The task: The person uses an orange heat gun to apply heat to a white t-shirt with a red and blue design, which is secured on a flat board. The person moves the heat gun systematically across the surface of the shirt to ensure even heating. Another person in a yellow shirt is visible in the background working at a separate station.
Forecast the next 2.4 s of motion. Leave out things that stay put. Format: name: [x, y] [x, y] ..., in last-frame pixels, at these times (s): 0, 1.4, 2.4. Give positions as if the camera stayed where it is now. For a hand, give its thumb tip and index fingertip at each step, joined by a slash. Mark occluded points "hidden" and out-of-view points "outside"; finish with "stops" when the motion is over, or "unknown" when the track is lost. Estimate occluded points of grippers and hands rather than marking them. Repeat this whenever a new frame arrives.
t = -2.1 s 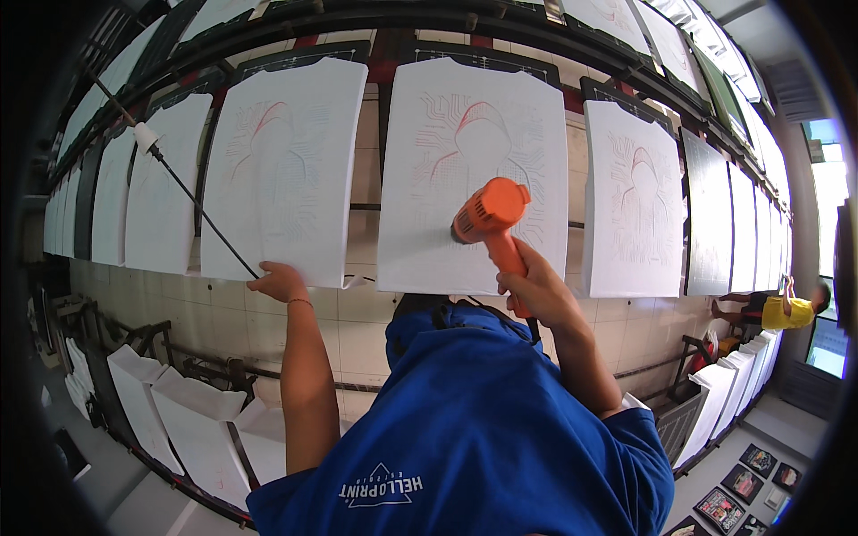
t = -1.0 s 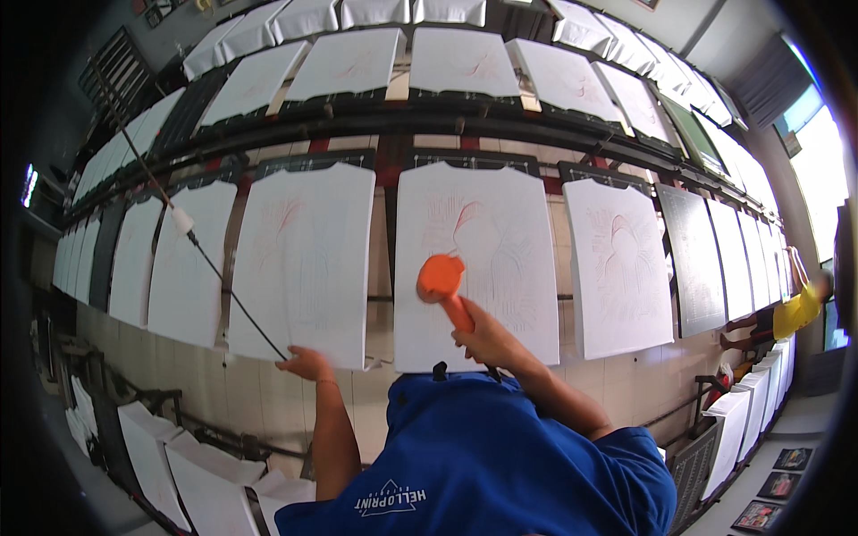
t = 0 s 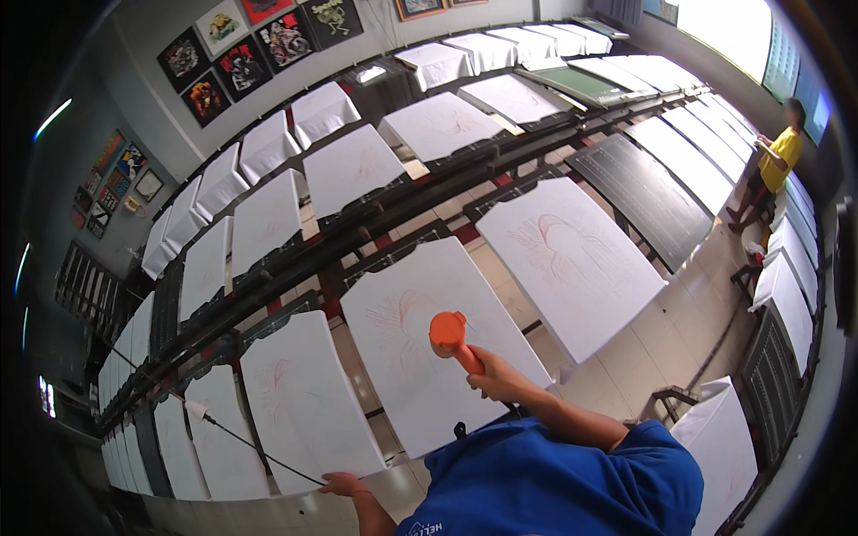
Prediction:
orange heat gun: [450, 339] [590, 169] [566, 171]
black power cord with white plug: [263, 454] [469, 339] [434, 299]
left hand: [322, 477]/[320, 486] [565, 340]/[556, 340] [500, 304]/[498, 305]
right hand: [472, 378]/[464, 353] [615, 189]/[603, 201] [585, 188]/[591, 196]

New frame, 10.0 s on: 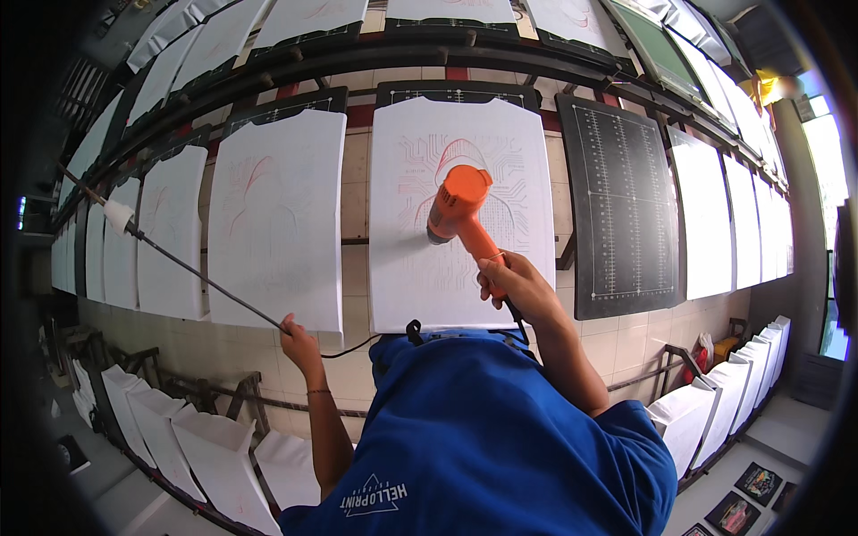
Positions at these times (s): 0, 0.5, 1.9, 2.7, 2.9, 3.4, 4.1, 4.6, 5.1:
orange heat gun: [463, 209] [564, 217] [474, 232] [466, 243] [524, 244] [522, 255] [564, 270] [519, 267] [510, 247]
left hand: [285, 321]/[291, 318] [261, 315]/[252, 324] stops
right hand: [486, 261]/[483, 272] [567, 264]/[559, 270] [498, 288]/[494, 295] [493, 300]/[491, 306] [538, 297]/[532, 302] [542, 307]/[537, 312] [573, 322]/[568, 328] [546, 317]/[543, 324] [525, 308]/[523, 311]

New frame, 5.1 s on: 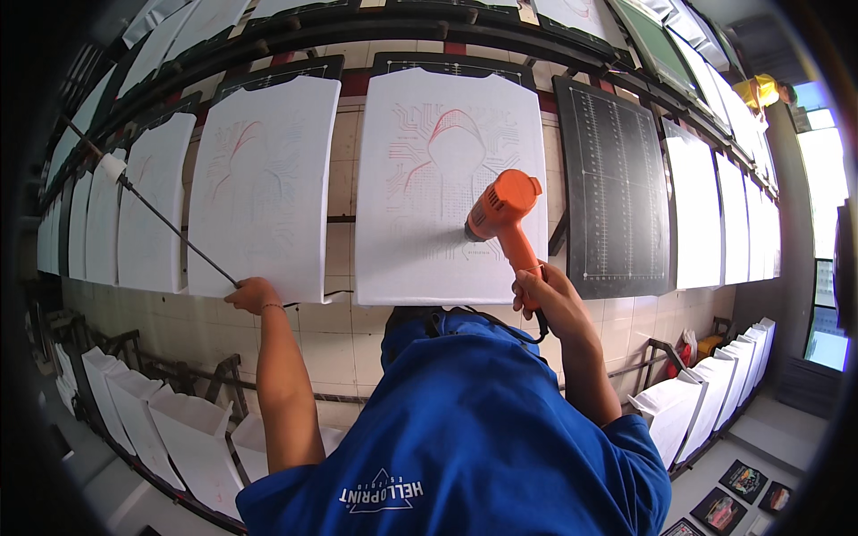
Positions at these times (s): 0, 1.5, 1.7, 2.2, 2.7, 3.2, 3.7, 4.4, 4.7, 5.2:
orange heat gun: [505, 212] [393, 237] [438, 183] [464, 184] [552, 205] [694, 314] [734, 319] [749, 185] [732, 165] [738, 173]
black power cord with white plug: [185, 241] [196, 238] [196, 237] [198, 231] [220, 255] [690, 283] [757, 270] [653, 232] [615, 254] [608, 226]
left hand: [239, 284]/[233, 296] [244, 283]/[231, 297] [246, 283]/[231, 295] [247, 282]/[231, 296] [308, 295]/[325, 309] [684, 311]/[651, 327] [744, 302]/[728, 319] [676, 270]/[667, 286] [635, 275]/[629, 277] [629, 266]/[626, 267]
right hand: [521, 274]/[517, 280] [443, 280]/[446, 292] [476, 234]/[471, 239] [489, 244]/[485, 238] [558, 268]/[546, 261] [678, 354]/[670, 336] [721, 342]/[717, 330] [752, 209]/[744, 213] [735, 186]/[730, 191] [738, 191]/[733, 195]

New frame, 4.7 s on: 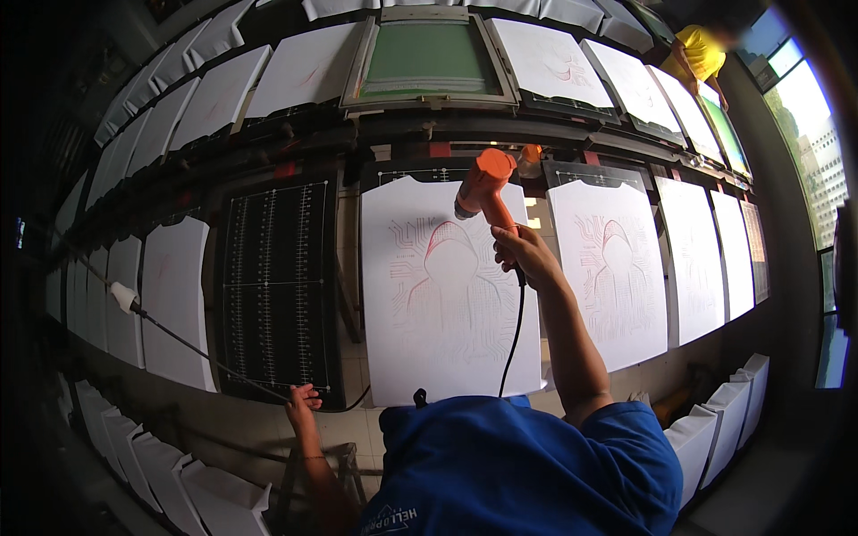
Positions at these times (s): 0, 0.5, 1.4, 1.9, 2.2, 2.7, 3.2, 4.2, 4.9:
orange heat gun: [485, 188] [530, 192] [482, 209] [506, 214] [523, 220] [497, 234] [503, 245] [521, 266] [543, 280]
black power cord with white plug: [221, 364] [223, 339] [218, 354] [215, 366] [220, 358] [218, 360] [216, 359] [208, 377] [211, 350]
left hand: [292, 385]/[310, 385] [294, 374]/[301, 374] [290, 387]/[291, 381] [287, 391]/[266, 402] [284, 384]/[280, 396] [284, 384]/[282, 391] [285, 385]/[283, 395] [278, 409]/[278, 409] [272, 386]/[278, 400]
right hand: [497, 227]/[498, 238] [528, 230]/[528, 240] [499, 249]/[499, 261] [512, 256]/[513, 267] [530, 262]/[529, 271] [514, 278]/[515, 289] [520, 289]/[521, 299] [527, 314]/[527, 321] [542, 326]/[540, 333]

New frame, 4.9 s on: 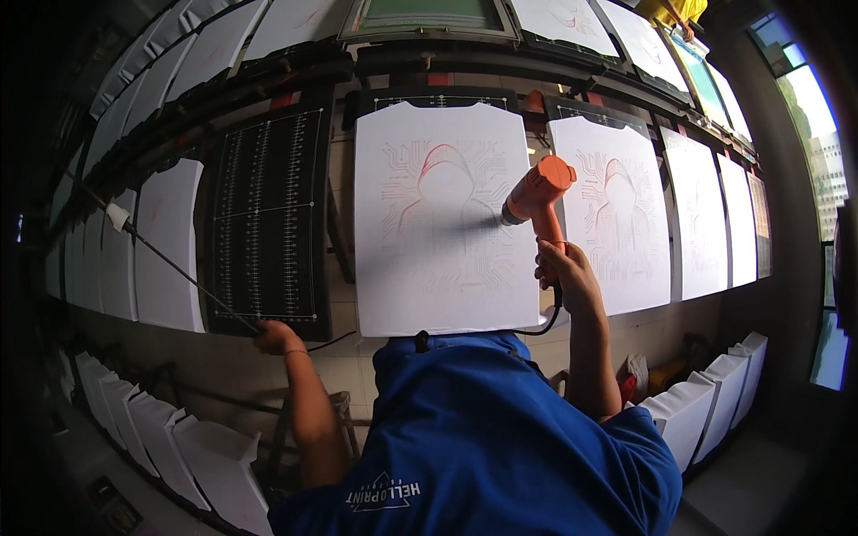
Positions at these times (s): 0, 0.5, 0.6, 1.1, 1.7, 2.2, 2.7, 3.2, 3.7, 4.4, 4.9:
orange heat gun: [540, 194] [478, 200] [519, 205] [441, 214] [528, 218] [510, 226] [473, 234] [557, 244] [443, 253] [533, 249] [545, 270]
right hand: [540, 243]/[538, 253] [491, 251]/[491, 261] [524, 254]/[522, 263] [463, 266]/[466, 278] [530, 269]/[526, 274] [523, 281]/[518, 280] [489, 290]/[489, 297] [560, 294]/[555, 300] [469, 309]/[469, 312] [543, 303]/[539, 307] [554, 325]/[550, 325]

